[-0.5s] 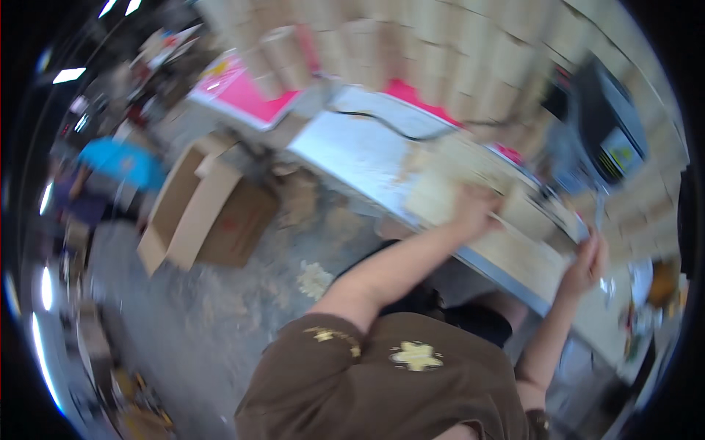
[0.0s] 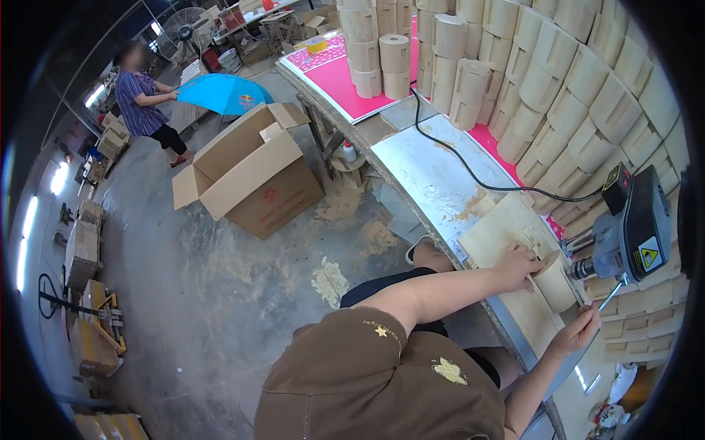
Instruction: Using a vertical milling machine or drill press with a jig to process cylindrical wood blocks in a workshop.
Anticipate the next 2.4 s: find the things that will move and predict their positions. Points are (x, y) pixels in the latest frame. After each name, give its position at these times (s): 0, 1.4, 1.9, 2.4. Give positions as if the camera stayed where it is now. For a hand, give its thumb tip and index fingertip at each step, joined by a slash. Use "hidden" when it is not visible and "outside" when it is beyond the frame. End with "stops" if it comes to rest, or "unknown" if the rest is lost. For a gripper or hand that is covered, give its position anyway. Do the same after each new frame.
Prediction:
slotted cylindrical wood block: hidden (510, 245) (506, 270) (534, 299)
drill press feed lever with red knob: (608, 298) (651, 270) stops
right hand: (591, 314)/(595, 303) (563, 329)/(574, 320) (548, 328)/(560, 319) (547, 330)/(561, 324)

